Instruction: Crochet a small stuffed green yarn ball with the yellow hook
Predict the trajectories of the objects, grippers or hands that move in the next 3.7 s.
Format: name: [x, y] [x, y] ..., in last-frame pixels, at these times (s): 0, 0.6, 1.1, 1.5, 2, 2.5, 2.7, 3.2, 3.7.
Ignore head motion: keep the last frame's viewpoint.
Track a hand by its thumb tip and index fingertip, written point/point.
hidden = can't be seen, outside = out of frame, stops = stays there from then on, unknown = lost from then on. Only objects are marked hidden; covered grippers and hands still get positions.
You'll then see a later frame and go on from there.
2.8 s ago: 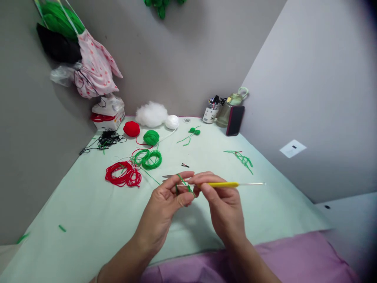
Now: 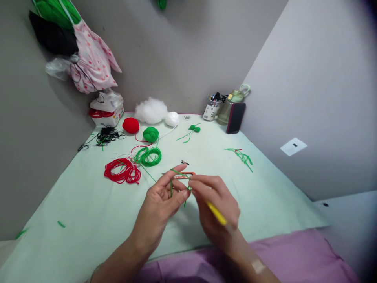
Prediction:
yellow crochet hook: [216, 212] [227, 186] [224, 177] [217, 222] [227, 185] [225, 187] [225, 191] [232, 194] [230, 218]
left hand: [192, 187]/[186, 165] [191, 187]/[191, 172] [188, 185]/[188, 170] [190, 186]/[191, 172] [190, 187]/[189, 174] [192, 189]/[192, 176] [192, 186]/[190, 173] [190, 186]/[186, 171] [190, 185]/[184, 170]
right hand: [195, 188]/[186, 184] [206, 183]/[197, 182] [208, 178]/[199, 182] [198, 197]/[187, 191] [207, 183]/[198, 185] [204, 185]/[195, 185] [203, 187]/[194, 188] [211, 187]/[201, 187] [205, 201]/[196, 193]

